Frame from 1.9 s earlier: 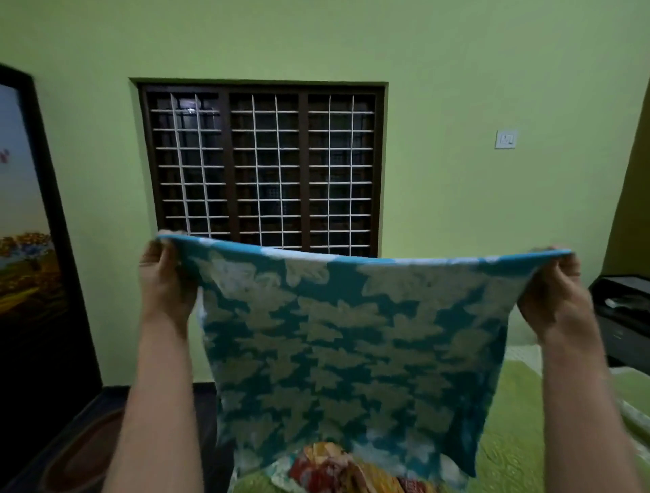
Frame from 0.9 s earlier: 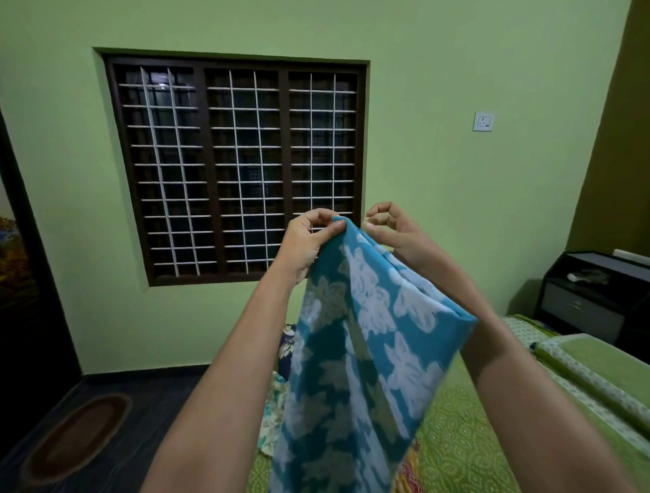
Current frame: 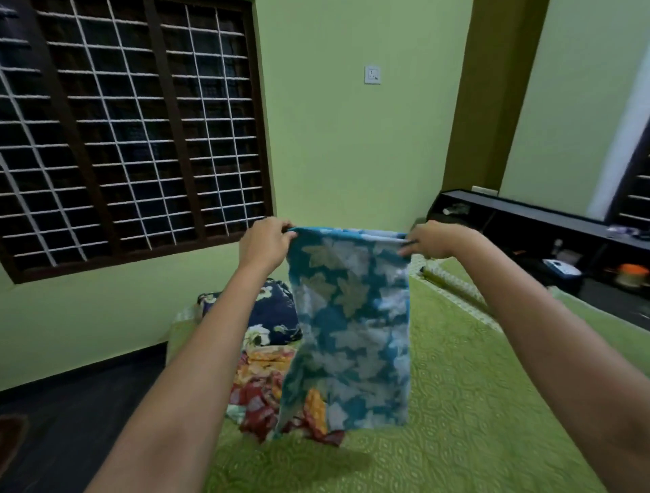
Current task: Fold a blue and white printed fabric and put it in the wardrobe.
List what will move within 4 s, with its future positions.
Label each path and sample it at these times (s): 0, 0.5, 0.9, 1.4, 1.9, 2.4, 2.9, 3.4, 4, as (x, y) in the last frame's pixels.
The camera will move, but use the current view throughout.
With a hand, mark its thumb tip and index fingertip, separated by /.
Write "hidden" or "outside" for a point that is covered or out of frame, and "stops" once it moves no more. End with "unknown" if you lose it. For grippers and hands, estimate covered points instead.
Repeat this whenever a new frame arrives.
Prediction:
blue and white floral fabric: (350, 330) (515, 399) (495, 361) (448, 268) (435, 327) (428, 370) (434, 386) (448, 417) (444, 413)
left hand: (293, 230)/(294, 229) (431, 267)/(431, 269) (433, 261)/(432, 263) (416, 234)/(415, 235) (436, 377)/(435, 371) (437, 450)/(438, 452) (458, 471)/(456, 475) (442, 400)/(432, 391) (432, 387)/(421, 375)
right hand: (395, 245)/(411, 249) (550, 271)/(566, 264) (512, 257)/(515, 252) (480, 222)/(471, 222) (495, 366)/(488, 361) (488, 451)/(479, 438) (500, 471)/(498, 475) (443, 400)/(438, 390) (436, 385)/(435, 373)

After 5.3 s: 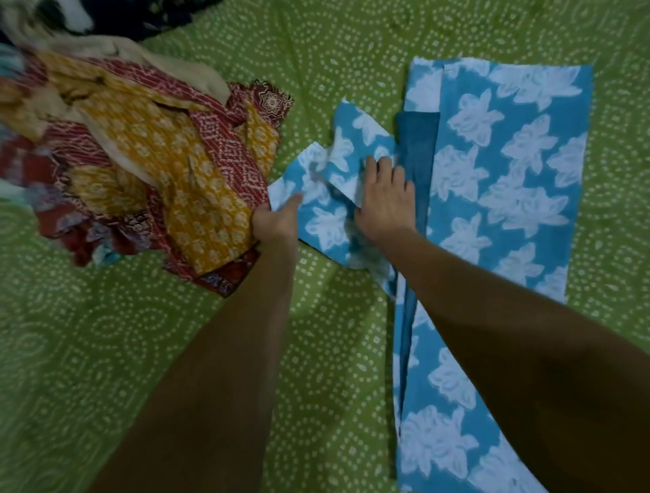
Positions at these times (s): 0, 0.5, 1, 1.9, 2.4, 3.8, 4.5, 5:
blue and white floral fabric: (482, 254) (472, 261) (474, 266) (480, 273) (483, 278) (496, 287) (493, 277) (491, 258)
left hand: (303, 189)/(287, 198) (246, 237)/(232, 242) (252, 230)/(247, 253) (252, 230)/(239, 220) (250, 244)/(249, 207) (492, 284)/(484, 257) (442, 308)/(432, 264) (410, 333)/(439, 326)
right hand: (360, 197)/(372, 151) (294, 208)/(303, 179) (276, 265)/(274, 254) (328, 285)/(324, 256) (374, 284)/(374, 259) (542, 301)/(533, 299) (570, 336)/(587, 301) (549, 340)/(535, 328)

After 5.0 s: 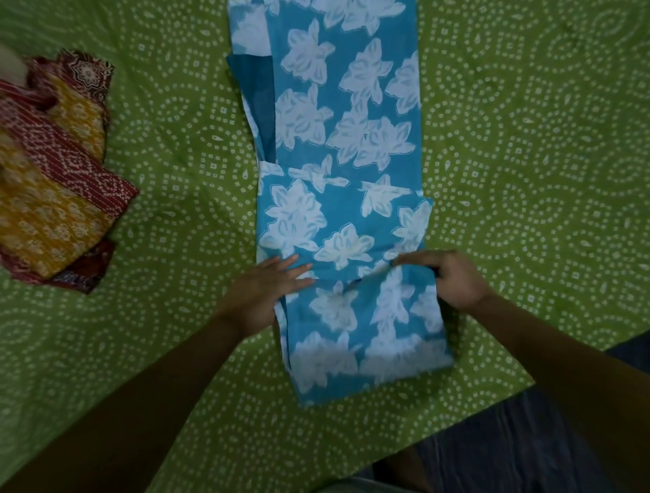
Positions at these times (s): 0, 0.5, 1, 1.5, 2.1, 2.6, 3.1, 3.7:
blue and white floral fabric: (345, 198) (337, 137) (338, 156) (337, 194) (337, 191) (337, 189) (336, 116) (334, 188)
left hand: (285, 288)/(311, 275) (272, 186)/(290, 192) (285, 267)/(288, 271) (273, 288)/(273, 309) (283, 229)/(276, 234) (262, 260)/(298, 223) (284, 135)/(282, 151) (266, 167)/(247, 176)
right hand: (406, 266)/(395, 257) (393, 168)/(387, 202) (414, 260)/(405, 267) (400, 296)/(400, 314) (404, 242)/(404, 252) (407, 248)/(370, 227) (394, 144)/(405, 166) (390, 166)/(399, 171)

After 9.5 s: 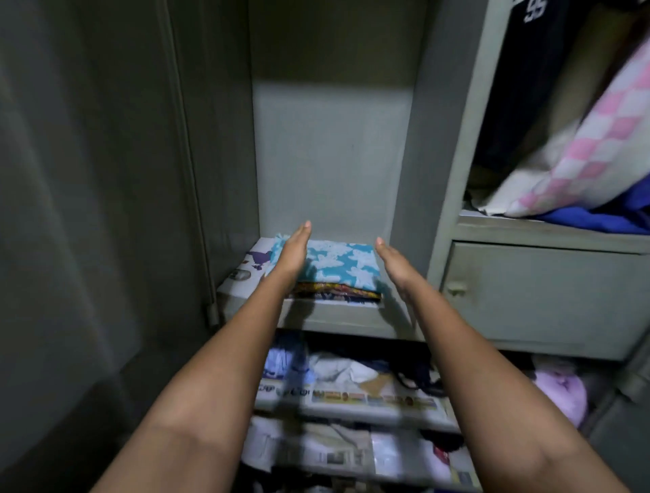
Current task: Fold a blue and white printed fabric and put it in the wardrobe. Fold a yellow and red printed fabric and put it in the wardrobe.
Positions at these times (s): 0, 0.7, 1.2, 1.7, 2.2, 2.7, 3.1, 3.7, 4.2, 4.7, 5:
left hand: (310, 225)/(305, 227) (542, 295)/(521, 291) unknown
right hand: (373, 239)/(378, 248) outside unknown

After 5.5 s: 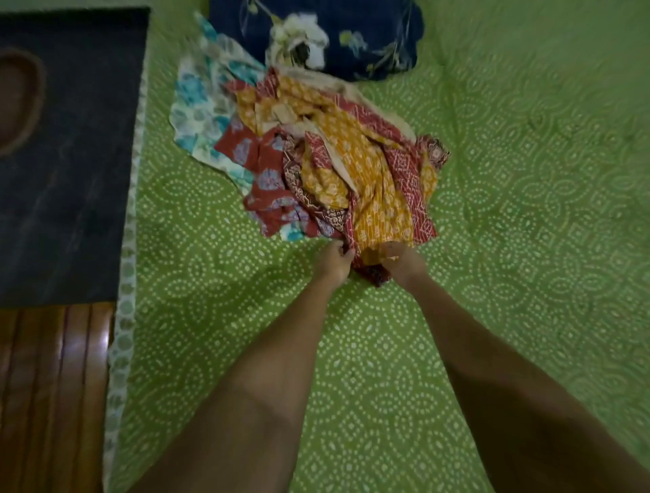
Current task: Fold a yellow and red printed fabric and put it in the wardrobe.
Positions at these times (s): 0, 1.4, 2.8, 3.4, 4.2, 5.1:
yellow and red printed fabric: (361, 173) (310, 249) (171, 221) (311, 297) (256, 260) (54, 154)
left hand: (355, 247)/(343, 243) (274, 319)/(263, 324) unknown
right hand: (384, 259)/(381, 248) (344, 305)/(377, 295) unknown

